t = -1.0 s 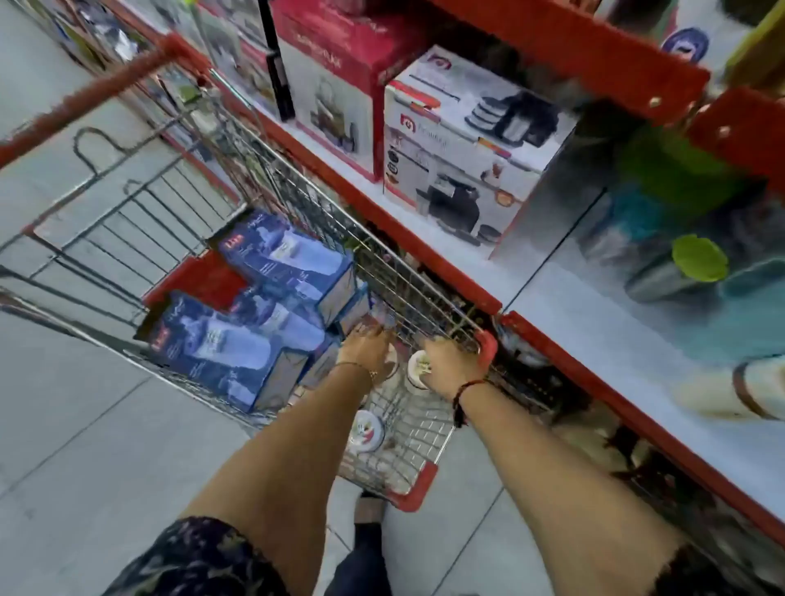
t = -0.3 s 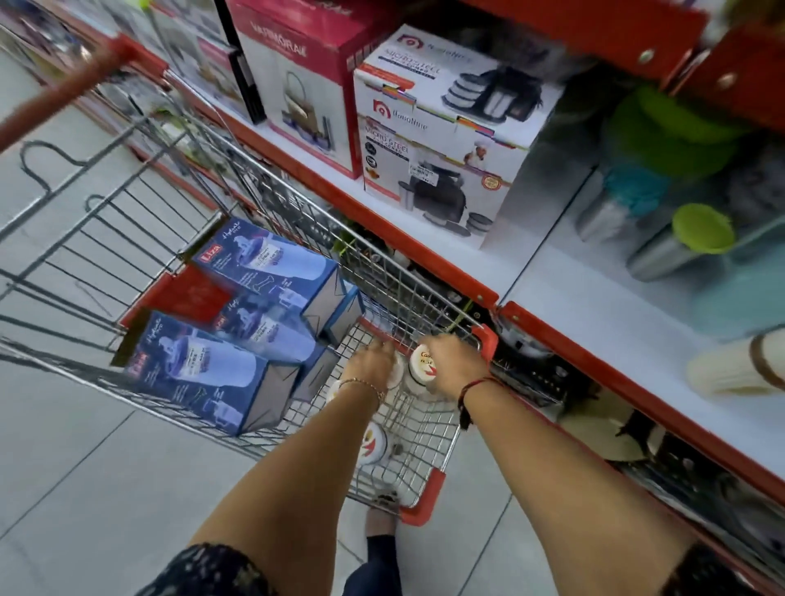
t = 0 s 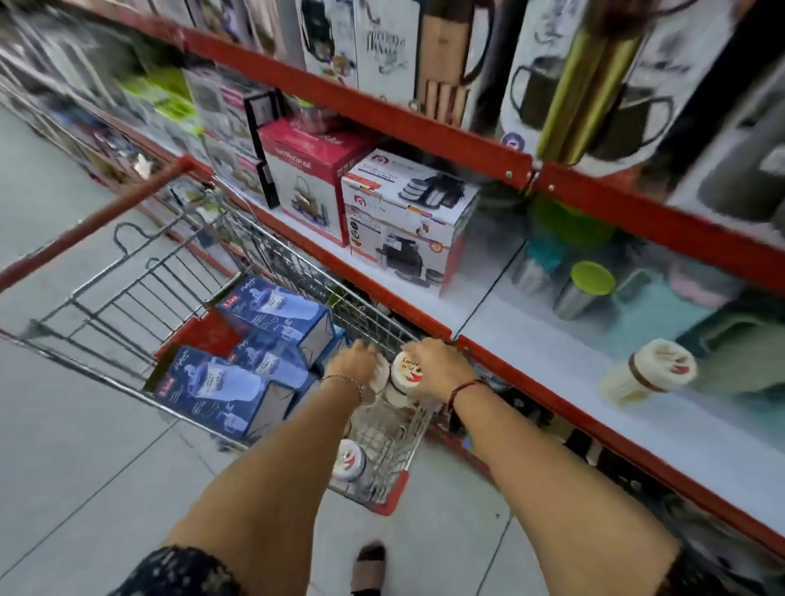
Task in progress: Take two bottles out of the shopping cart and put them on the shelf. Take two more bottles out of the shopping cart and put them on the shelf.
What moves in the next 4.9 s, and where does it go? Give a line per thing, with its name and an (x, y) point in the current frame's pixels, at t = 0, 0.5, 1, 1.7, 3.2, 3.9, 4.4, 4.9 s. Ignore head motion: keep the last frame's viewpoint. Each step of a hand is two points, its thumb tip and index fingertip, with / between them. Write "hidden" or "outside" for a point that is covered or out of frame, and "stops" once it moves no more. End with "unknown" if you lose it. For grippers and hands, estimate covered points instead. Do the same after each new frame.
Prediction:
cream bottle with brown band: (375, 380) (521, 425) outside outside hidden hidden hidden outside
cream bottle with black band: (404, 380) (588, 442) outside outside hidden hidden hidden outside
cream bottle with brown band: hidden hidden hidden hidden (321, 433) (337, 429) (334, 406) (504, 452)
pale lavender-white bottle: (350, 462) (350, 462) (350, 462) (350, 462) (350, 462) (344, 464) (361, 423) (547, 466)
left hand: (364, 379)/(368, 345) (564, 451)/(545, 382) outside outside (346, 374)/(338, 365) (318, 436)/(344, 408) (337, 424)/(347, 379) (526, 465)/(515, 399)
right hand: (404, 395)/(403, 353) (605, 464)/(601, 396) outside outside (364, 407)/(382, 378) (329, 471)/(357, 439) (347, 446)/(364, 394) (548, 492)/(553, 413)

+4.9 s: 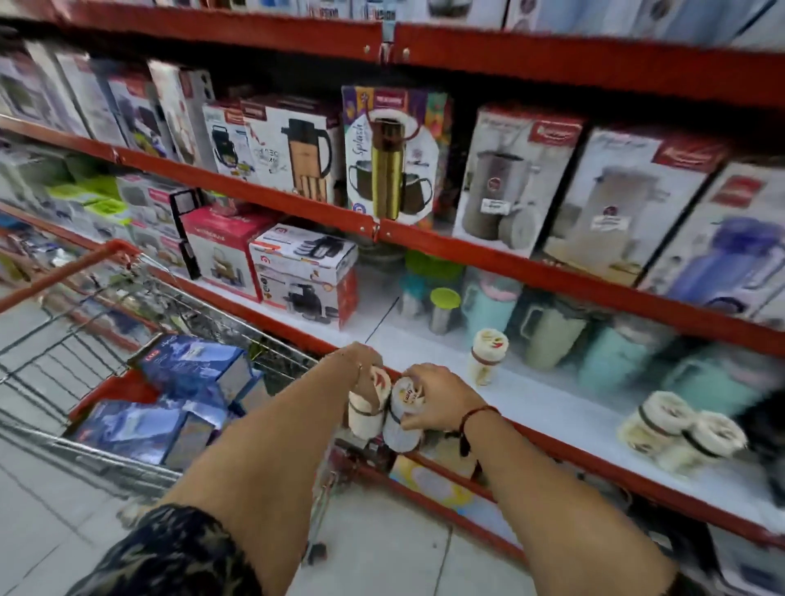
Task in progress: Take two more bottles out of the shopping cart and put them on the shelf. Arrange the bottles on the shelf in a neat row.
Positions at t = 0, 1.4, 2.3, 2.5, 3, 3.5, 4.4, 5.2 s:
cream bottle with brown band: (654, 423) (654, 423) (664, 427) (662, 428) (678, 433) (683, 430) (683, 410) (683, 410)
cream bottle with black band: (702, 444) (702, 444) (708, 441) (715, 441) (763, 460) (775, 458) (755, 442) (755, 442)
cream bottle with brown band: (368, 404) (534, 379) (535, 379) stops
pale lavender-white bottle: (404, 414) (571, 392) (570, 391) (570, 391) (570, 391) (570, 391) (568, 395) (591, 401)
left hand: (379, 406)/(377, 370) (569, 376)/(566, 340) (696, 422)/(689, 394) (683, 408)/(679, 396) (705, 433)/(702, 405) (704, 431)/(695, 382) (543, 363)/(530, 346) (537, 374)/(556, 358)
right hand: (396, 422)/(401, 374) (571, 393)/(582, 361) (727, 446)/(725, 410) (728, 447)/(730, 415) (765, 462)/(780, 436) (756, 440)/(770, 410) (584, 399)/(575, 363) (588, 386)/(612, 374)

